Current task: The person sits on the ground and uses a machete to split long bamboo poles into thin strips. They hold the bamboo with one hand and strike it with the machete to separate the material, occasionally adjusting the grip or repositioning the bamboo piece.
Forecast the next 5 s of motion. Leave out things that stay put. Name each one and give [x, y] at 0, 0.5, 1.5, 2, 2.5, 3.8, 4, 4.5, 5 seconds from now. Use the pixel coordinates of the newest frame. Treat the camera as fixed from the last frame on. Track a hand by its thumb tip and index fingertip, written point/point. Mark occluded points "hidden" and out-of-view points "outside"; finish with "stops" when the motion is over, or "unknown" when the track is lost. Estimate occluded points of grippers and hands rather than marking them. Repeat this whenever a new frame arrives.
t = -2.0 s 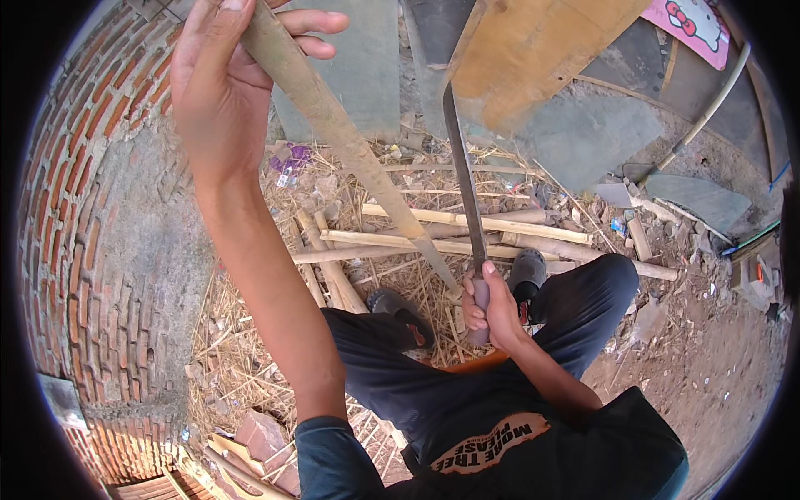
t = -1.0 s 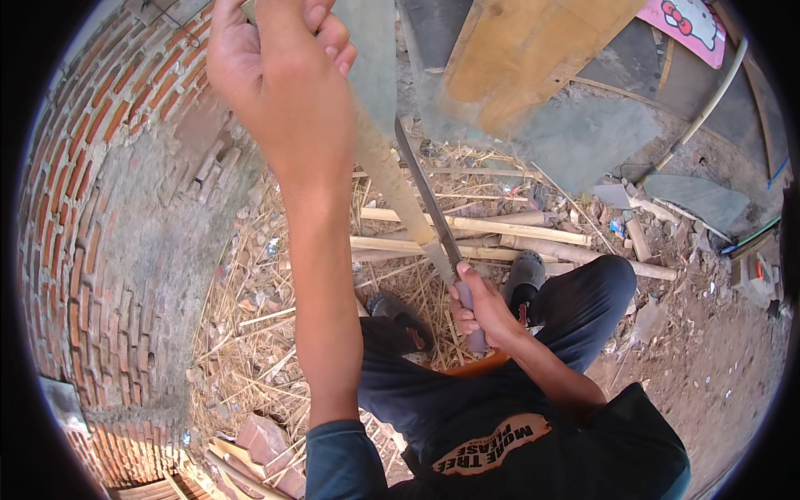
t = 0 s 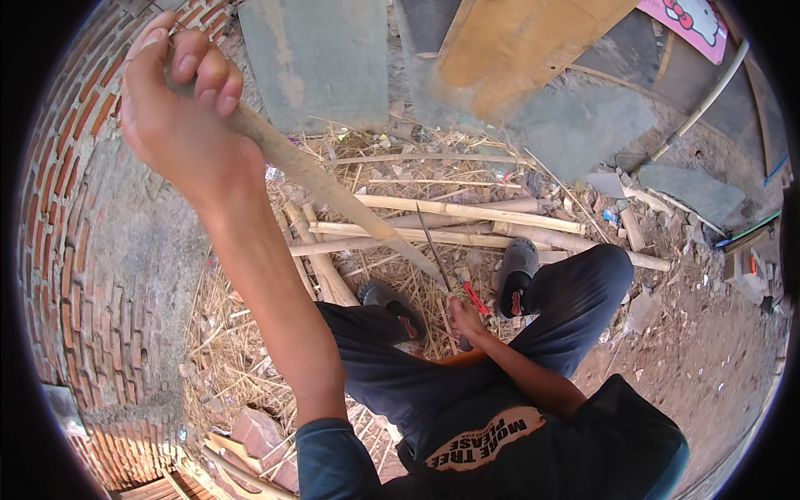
long split bamboo strip: [331, 191] [310, 204] [290, 220] [294, 221] [293, 224] [293, 223] [290, 227] [299, 222] [280, 240]
machete with wooden handle: [441, 269] [443, 276] [403, 253] [448, 287] [431, 282] [395, 260] [429, 259] [414, 260] [422, 270]
left hand: [165, 34]/[180, 16] [132, 83]/[147, 63] [109, 129]/[126, 126] [107, 133]/[123, 122] [102, 133]/[123, 136] [102, 130]/[125, 108] [102, 133]/[126, 110] [106, 128]/[128, 117] [97, 170]/[107, 171]
right hand: [451, 295]/[451, 313] [452, 294]/[455, 312] [430, 286]/[428, 317] [463, 296]/[459, 313] [449, 297]/[448, 310] [430, 288]/[425, 322] [448, 281]/[439, 307] [431, 313]/[436, 311] [435, 309]/[438, 312]

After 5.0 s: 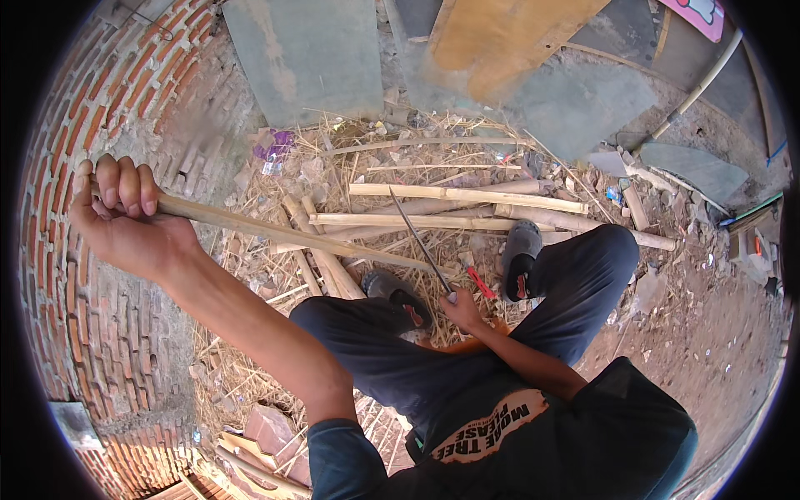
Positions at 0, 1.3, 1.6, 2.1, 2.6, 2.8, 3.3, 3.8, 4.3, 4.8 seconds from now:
long split bamboo strip: [278, 232] [265, 223] [261, 219] [253, 217] [257, 213] [256, 212] [254, 232] [254, 233] [251, 247] [252, 247]
machete with wooden handle: [428, 256] [442, 256] [427, 257] [419, 255] [422, 262] [431, 274] [445, 285] [454, 280] [430, 276] [421, 268]
left hand: [88, 176]/[98, 176] [94, 182]/[106, 183] [91, 195]/[102, 191] [95, 199]/[104, 193] [95, 192]/[104, 181] [93, 199]/[102, 189] [91, 228]/[97, 222] [95, 231]/[100, 229] [93, 272]/[96, 268] [94, 262]/[99, 263]
right hand: [442, 295]/[445, 298] [450, 285]/[456, 287] [433, 284]/[438, 285] [429, 284]/[436, 286] [431, 290]/[438, 288] [439, 297]/[447, 293] [451, 303]/[459, 306] [457, 300]/[464, 301] [451, 304]/[455, 303] [446, 304]/[450, 305]

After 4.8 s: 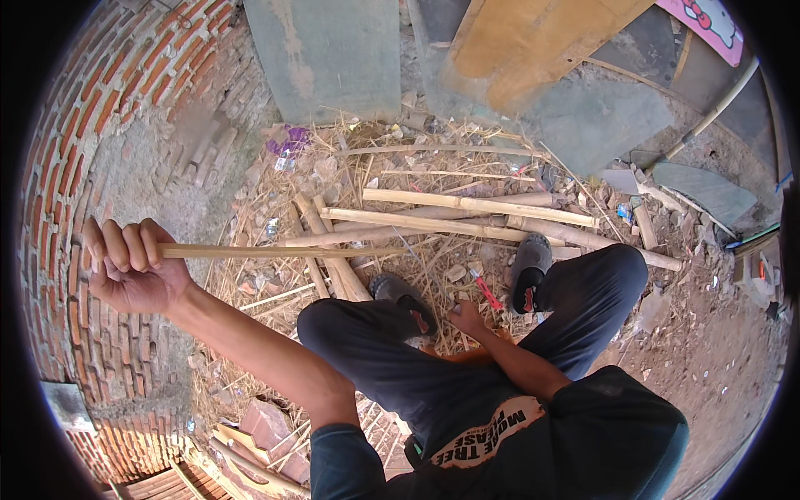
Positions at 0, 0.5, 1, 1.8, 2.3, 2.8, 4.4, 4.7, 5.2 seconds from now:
long split bamboo strip: [265, 252] [278, 234] [266, 271] [356, 284] [383, 247] [540, 116] [348, 133] [337, 151] [326, 174]
machete with wooden handle: [429, 275] [461, 286] [461, 289] [536, 172] [613, 136] [693, 37] [433, 214] [414, 213] [416, 222]
left hand: [98, 261]/[103, 262] [99, 253]/[103, 251] [99, 302]/[102, 300] [172, 485]/[183, 481] [162, 388]/[141, 372] [282, 188]/[269, 161] [328, 117]/[333, 92] [250, 73]/[315, 94] [222, 133]/[286, 154]
right hand: [451, 313]/[455, 314] [465, 310]/[469, 310] [468, 309]/[471, 311] [517, 165]/[510, 176] [600, 118]/[586, 106] [634, 38]/[624, 25] [453, 251]/[446, 281] [434, 243]/[431, 273] [432, 248]/[431, 272]

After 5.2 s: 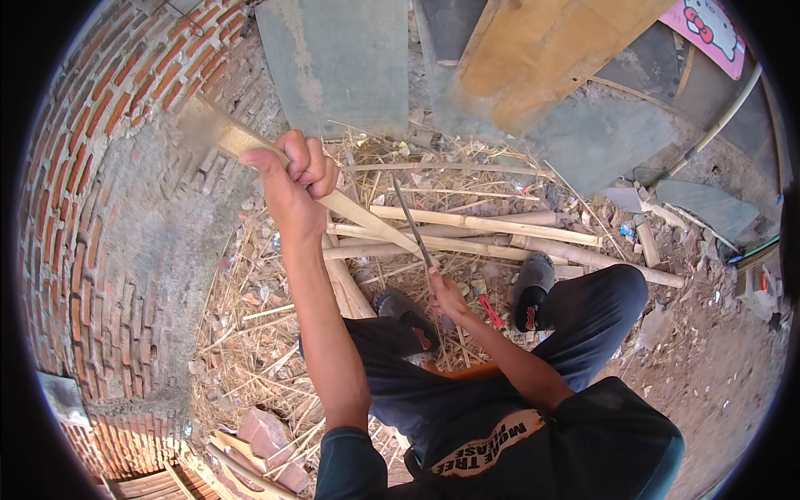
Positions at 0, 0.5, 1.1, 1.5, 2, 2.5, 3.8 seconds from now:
long split bamboo strip: [331, 197] [314, 216] [320, 220] [319, 215] [311, 231] [310, 235] [300, 252]
machete with wooden handle: [419, 241] [405, 240] [434, 260] [414, 248] [394, 239] [401, 242] [394, 260]
left hand: [232, 155]/[293, 176] [211, 193]/[272, 204] [226, 211]/[294, 217] [224, 205]/[286, 216] [208, 231]/[274, 234] [212, 236]/[278, 236] [187, 245]/[239, 245]
right hand: [433, 267]/[432, 290] [418, 267]/[422, 292] [446, 275]/[447, 297] [436, 276]/[439, 301] [416, 274]/[420, 297] [421, 274]/[426, 295] [398, 277]/[400, 295]

